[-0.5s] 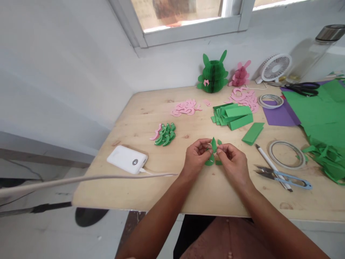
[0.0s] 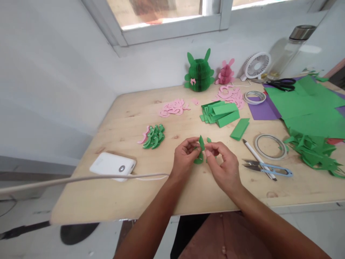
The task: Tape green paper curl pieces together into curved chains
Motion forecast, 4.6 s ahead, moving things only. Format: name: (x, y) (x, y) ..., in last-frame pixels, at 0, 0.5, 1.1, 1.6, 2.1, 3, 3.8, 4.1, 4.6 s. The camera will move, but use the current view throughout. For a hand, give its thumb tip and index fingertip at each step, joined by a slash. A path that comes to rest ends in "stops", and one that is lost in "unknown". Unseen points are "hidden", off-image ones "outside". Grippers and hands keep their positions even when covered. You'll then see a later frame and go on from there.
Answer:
right hand: (209, 152)/(205, 148) (258, 163)/(254, 160) (254, 165)/(251, 163) (249, 163)/(251, 166) (251, 164)/(251, 165) (250, 163)/(251, 167) (254, 163)/(255, 165) (255, 163)/(256, 166) (261, 158)/(262, 161)

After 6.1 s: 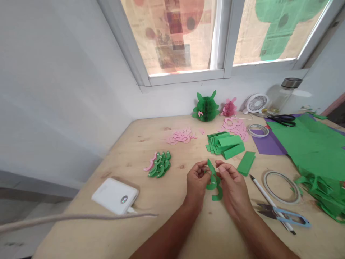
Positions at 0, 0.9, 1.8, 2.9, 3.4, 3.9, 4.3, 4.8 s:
left hand: (213, 173)/(209, 164) (214, 174)/(211, 165) (216, 175)/(213, 168) (216, 174)/(212, 167) (216, 174)/(212, 168) stops

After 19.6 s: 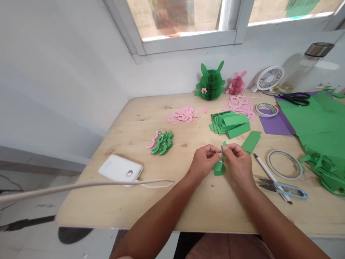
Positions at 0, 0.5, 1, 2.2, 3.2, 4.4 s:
green paper curl piece with tape: (222, 158) (224, 160) (221, 159) (204, 144) (176, 146) (176, 149)
left hand: (225, 155)/(222, 156) (227, 157)/(223, 162) (227, 164)/(221, 164) (202, 149)/(203, 138) (175, 154)/(174, 148) (220, 165)/(219, 162)
right hand: (222, 145)/(224, 149) (226, 143)/(228, 148) (228, 142)/(227, 148) (232, 143)/(230, 142) (228, 147)/(226, 144) (233, 146)/(228, 144)

